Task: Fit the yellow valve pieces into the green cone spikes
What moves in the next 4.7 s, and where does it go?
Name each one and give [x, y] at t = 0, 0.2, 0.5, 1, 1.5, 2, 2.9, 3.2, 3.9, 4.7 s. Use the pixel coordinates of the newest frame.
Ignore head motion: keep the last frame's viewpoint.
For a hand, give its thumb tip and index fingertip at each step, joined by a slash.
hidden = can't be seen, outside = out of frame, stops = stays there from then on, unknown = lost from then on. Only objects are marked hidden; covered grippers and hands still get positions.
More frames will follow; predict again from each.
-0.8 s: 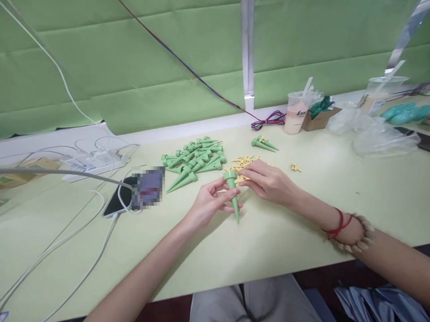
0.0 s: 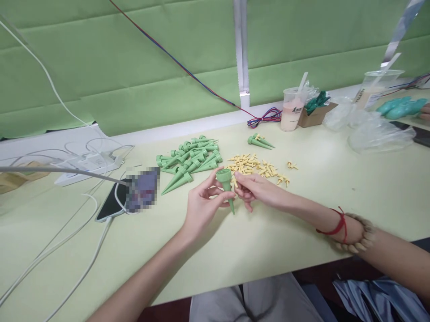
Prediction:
green cone spike: [227, 186] [227, 188] [227, 191] [228, 189] [228, 190] [224, 185] [222, 184] [220, 182] stops
yellow valve body: [233, 183] [235, 180] [234, 183] [233, 178] [235, 184] [232, 180] [232, 180] [230, 177] [223, 173] [226, 172]
yellow valve pin: hidden hidden hidden hidden hidden hidden hidden hidden [280, 166] [243, 167]
left hand: [235, 192]/[226, 172] [234, 189]/[232, 182] [235, 189]/[233, 187] [234, 190]/[231, 181] [235, 196]/[230, 171] [231, 191]/[223, 167] [230, 188]/[222, 166] [225, 183]/[217, 163] [222, 178]/[219, 174] [227, 183]/[213, 161]
right hand: [234, 173]/[240, 198] [233, 188]/[236, 185] [235, 186]/[238, 189] [233, 180]/[239, 187] [234, 185]/[245, 196] [235, 176]/[244, 190] [235, 183]/[241, 188] [237, 173]/[239, 184] [283, 165]/[280, 166] [238, 175]/[241, 167]

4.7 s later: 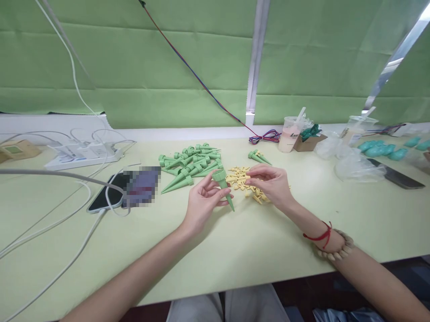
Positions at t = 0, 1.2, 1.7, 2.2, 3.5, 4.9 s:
green cone spike: [224, 186] [227, 191] [226, 190] [227, 192] [227, 193] [242, 160]
yellow valve body: [230, 180] [236, 185] [233, 183] [235, 185] [235, 187] [246, 153]
yellow valve pin: [247, 177] [242, 182] [238, 181] [239, 184] [240, 188] [250, 152]
left hand: [231, 189]/[219, 168] [234, 195]/[229, 176] [233, 193]/[229, 179] [234, 195]/[231, 180] [235, 195]/[233, 185] [213, 190]/[211, 177]
right hand: [243, 183]/[246, 176] [239, 179]/[237, 193] [237, 183]/[235, 187] [238, 183]/[237, 191] [239, 191]/[246, 198] [253, 174]/[250, 172]

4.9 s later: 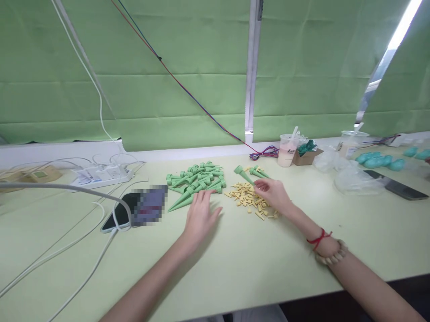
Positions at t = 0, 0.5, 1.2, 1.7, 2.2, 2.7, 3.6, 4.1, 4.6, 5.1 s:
green cone spike: [245, 176] [257, 179] stops
green cone spike: [183, 203] [186, 203] [183, 216] [183, 216] [192, 201] [221, 208] [230, 210] [227, 207] [228, 203] [229, 203]
green cone spike: [214, 188] [214, 188] [224, 203] [211, 191] [215, 190] stops
yellow valve body: [247, 170] [258, 173] stops
yellow valve pin: [251, 169] [261, 172] stops
yellow valve body: hidden hidden hidden [251, 193] [253, 185] [243, 192] [239, 200] [240, 196] [244, 188] [244, 189]
left hand: [219, 206]/[216, 193] [188, 209]/[196, 199] [230, 208]/[223, 194] [214, 198]/[210, 189] [201, 200]/[195, 200] [230, 202]/[223, 190] [240, 213]/[232, 195] [237, 207]/[226, 193] [233, 205]/[229, 192] [231, 203]/[227, 188]
right hand: [255, 189]/[253, 188] [269, 186]/[266, 184] [249, 203]/[245, 197] [251, 193]/[250, 194] [254, 188]/[251, 184] [244, 195]/[243, 192] [241, 202]/[237, 198] [242, 200]/[239, 194] [246, 191]/[243, 189] [247, 191]/[246, 189]

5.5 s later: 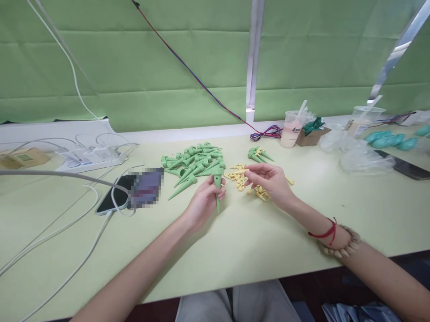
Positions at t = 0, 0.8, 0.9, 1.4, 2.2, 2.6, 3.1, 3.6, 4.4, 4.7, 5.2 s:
green cone spike: [218, 185] [224, 186] [224, 186] [225, 187] [230, 193] [228, 194] [230, 195] [229, 195] [229, 197] [230, 199] [231, 195]
yellow valve body: [241, 168] [236, 184] [236, 184] [237, 184] [237, 193] [236, 187] [238, 187] [237, 190] [238, 188] [240, 191] [236, 188]
left hand: [224, 189]/[223, 180] [239, 192]/[227, 165] [239, 193]/[227, 167] [233, 189]/[228, 168] [239, 198]/[238, 178] [233, 187]/[233, 174] [238, 195]/[234, 177] [238, 198]/[236, 181] [235, 188]/[233, 179] [239, 194]/[236, 180] [239, 196]/[235, 177]
right hand: [246, 175]/[244, 172] [240, 187]/[238, 183] [240, 187]/[238, 184] [240, 188]/[238, 185] [237, 191]/[243, 204] [241, 189]/[242, 192] [240, 182]/[251, 198] [239, 190]/[247, 201] [241, 191]/[238, 190] [242, 192]/[246, 198] [237, 188]/[244, 200]

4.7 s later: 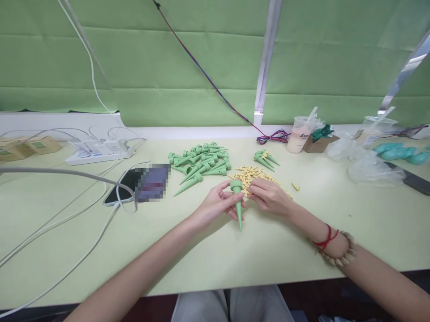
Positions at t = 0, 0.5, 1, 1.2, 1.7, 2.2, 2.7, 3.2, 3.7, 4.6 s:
right hand: [249, 193]/[252, 200] [244, 189]/[250, 201] [248, 192]/[253, 201] [246, 188]/[255, 202] [249, 192]/[248, 197] [247, 187]/[254, 203] [246, 193]/[251, 203] [245, 189]/[246, 193] [246, 190]/[250, 204] [251, 193]/[251, 200]

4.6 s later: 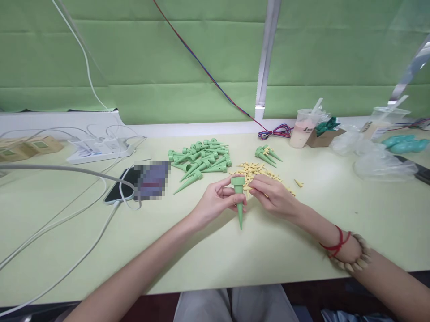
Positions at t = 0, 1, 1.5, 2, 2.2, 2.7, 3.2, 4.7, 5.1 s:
green cone spike: [239, 196] [237, 192] [236, 193] [238, 190] [237, 188] [226, 181] [227, 183] [232, 185] [234, 185]
yellow valve body: [247, 189] [245, 188] [245, 185] [246, 188] [245, 185] [232, 173] [234, 175] [241, 179] [244, 184]
yellow valve pin: hidden hidden hidden hidden hidden hidden [255, 188] [248, 180] [249, 185]
left hand: [247, 196]/[245, 177] [246, 197]/[242, 176] [244, 190]/[243, 176] [246, 196]/[241, 174] [245, 195]/[240, 174] [234, 177]/[226, 163] [236, 179]/[228, 165] [241, 185]/[235, 166] [242, 190]/[238, 169]
right hand: [251, 190]/[251, 197] [245, 186]/[256, 202] [248, 187]/[243, 188] [249, 184]/[248, 201] [247, 183]/[246, 202] [276, 172]/[274, 174] [258, 193]/[255, 186] [249, 181]/[247, 183] [251, 178]/[255, 198]

